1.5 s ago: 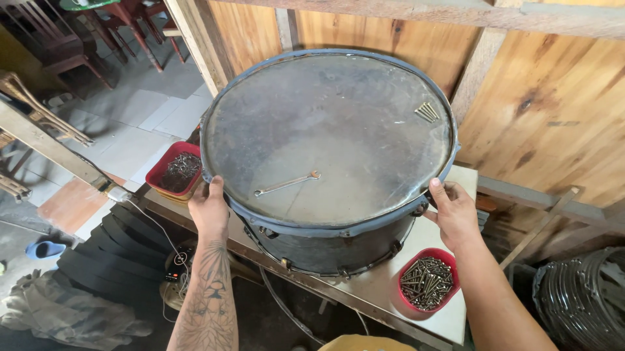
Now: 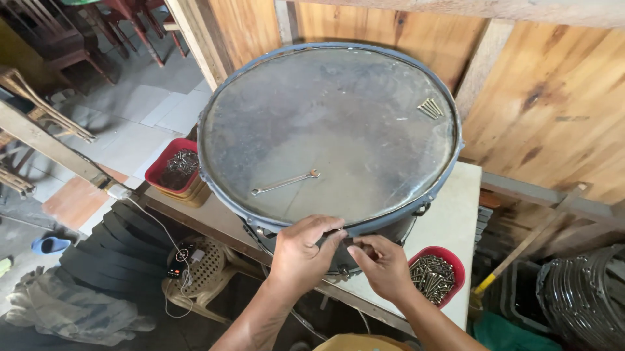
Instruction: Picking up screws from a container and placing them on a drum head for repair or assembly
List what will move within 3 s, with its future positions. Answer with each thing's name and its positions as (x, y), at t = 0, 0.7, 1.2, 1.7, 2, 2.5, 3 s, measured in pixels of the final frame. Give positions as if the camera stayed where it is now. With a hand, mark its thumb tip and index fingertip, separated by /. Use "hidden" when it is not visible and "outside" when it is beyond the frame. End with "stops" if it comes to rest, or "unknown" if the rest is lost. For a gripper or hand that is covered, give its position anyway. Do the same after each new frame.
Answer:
metal tension screw: (343, 230) (351, 234) (353, 233) (358, 241) (354, 237) (357, 231) (355, 229)
left hand: (342, 232)/(343, 223) (351, 230)/(349, 226) (350, 232)/(348, 234) (355, 238)/(354, 249) (349, 235)/(355, 240) (356, 231)/(350, 238) (352, 229)/(354, 227)
right hand: (352, 249)/(352, 242) (353, 246)/(351, 244) (352, 234)/(363, 221) stops

